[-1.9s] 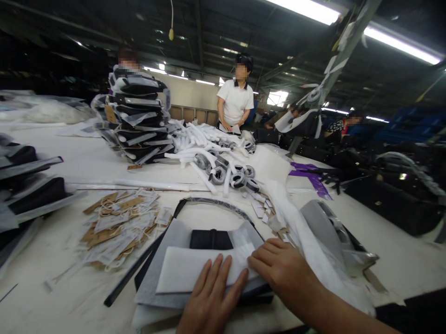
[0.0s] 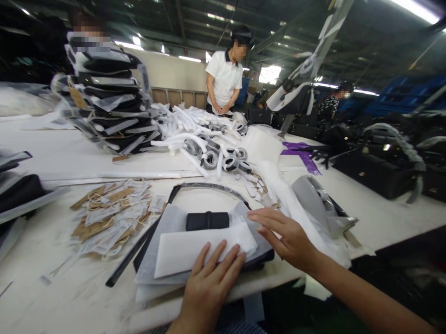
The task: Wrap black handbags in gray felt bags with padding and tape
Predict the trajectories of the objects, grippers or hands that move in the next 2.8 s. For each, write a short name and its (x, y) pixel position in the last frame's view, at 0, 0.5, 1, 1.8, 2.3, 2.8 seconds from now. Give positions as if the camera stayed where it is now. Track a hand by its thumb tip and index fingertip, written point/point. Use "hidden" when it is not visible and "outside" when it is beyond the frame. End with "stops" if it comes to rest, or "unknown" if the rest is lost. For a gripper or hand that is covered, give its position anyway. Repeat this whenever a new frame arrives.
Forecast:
white tissue strip: (242, 237) (242, 237) (242, 237) (252, 262) (246, 248) (245, 248)
right hand: (258, 235)/(248, 227) (262, 268)/(249, 253) (277, 307)/(257, 301) outside/(262, 329) (251, 244)/(241, 249) (237, 240)/(239, 232)

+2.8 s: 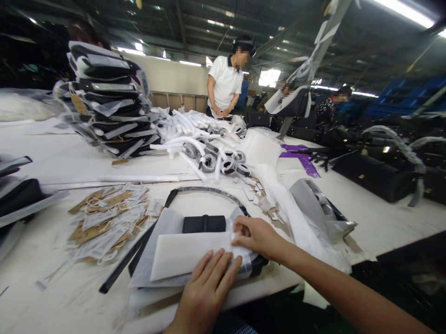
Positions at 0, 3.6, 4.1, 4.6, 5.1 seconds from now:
piece of clear tape: hidden (363, 246) (263, 280) (237, 252) (236, 247)
right hand: (233, 244)/(235, 236) (371, 260)/(360, 255) (263, 276)/(268, 270) (235, 247)/(237, 242) (235, 247)/(236, 233)

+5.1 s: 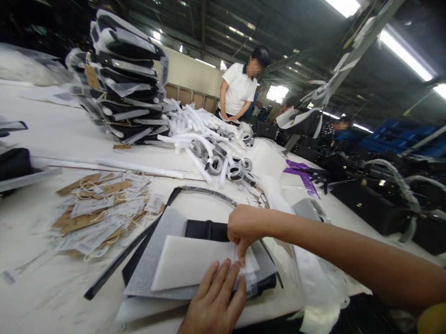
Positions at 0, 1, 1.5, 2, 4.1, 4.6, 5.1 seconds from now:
black handbag with gray felt wrap: (206, 250) (206, 250) (206, 250) (206, 250) (207, 242) (207, 238) (207, 234)
white foam pad: (205, 263) (205, 263) (205, 263) (205, 263) (213, 244) (213, 238) (212, 232)
white tissue strip: (247, 264) (247, 264) (247, 264) (247, 264) (250, 242) (249, 232) (247, 223)
right hand: (241, 263)/(242, 246) (227, 217)/(229, 218) (241, 257)/(223, 225) (231, 236)/(226, 229) unknown

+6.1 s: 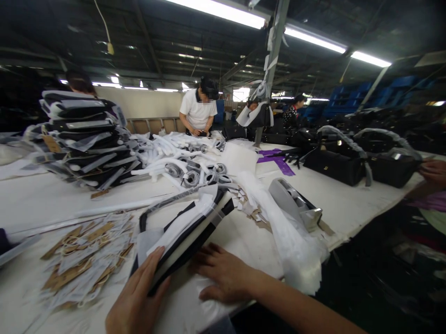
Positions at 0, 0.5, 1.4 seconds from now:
black handbag with gray felt wrap: (186, 231) (187, 227) (190, 257)
white foam pad: (185, 225) (185, 219) (194, 262)
white tissue strip: (217, 311) (195, 306) (170, 224)
left hand: (163, 273)/(159, 248) (165, 268)/(165, 247) (177, 305)/(193, 281)
right hand: (199, 300)/(188, 267) (187, 308)/(181, 275) (170, 220)/(175, 215)

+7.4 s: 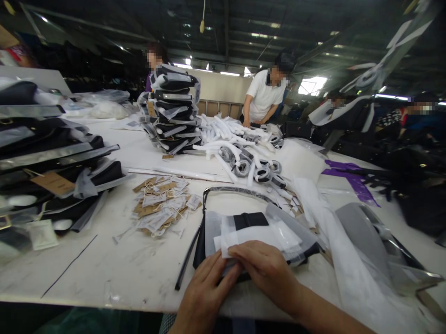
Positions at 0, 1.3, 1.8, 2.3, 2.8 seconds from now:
white tissue strip: (229, 240) (231, 248) (230, 248) (230, 248) (242, 302)
right hand: (240, 257)/(230, 253) (231, 218)/(230, 222) (226, 218)/(219, 217) (259, 321)/(242, 310) outside

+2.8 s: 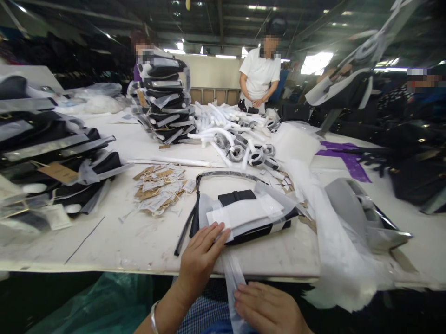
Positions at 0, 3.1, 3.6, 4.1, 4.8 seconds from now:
white tissue strip: (230, 260) (224, 222) stops
piece of clear tape: hidden (419, 217) (404, 253) (351, 259) (217, 219)
right hand: (249, 316)/(236, 309) (443, 210)/(427, 218) (410, 255)/(402, 258) (369, 266)/(347, 256) (219, 217)/(220, 212)

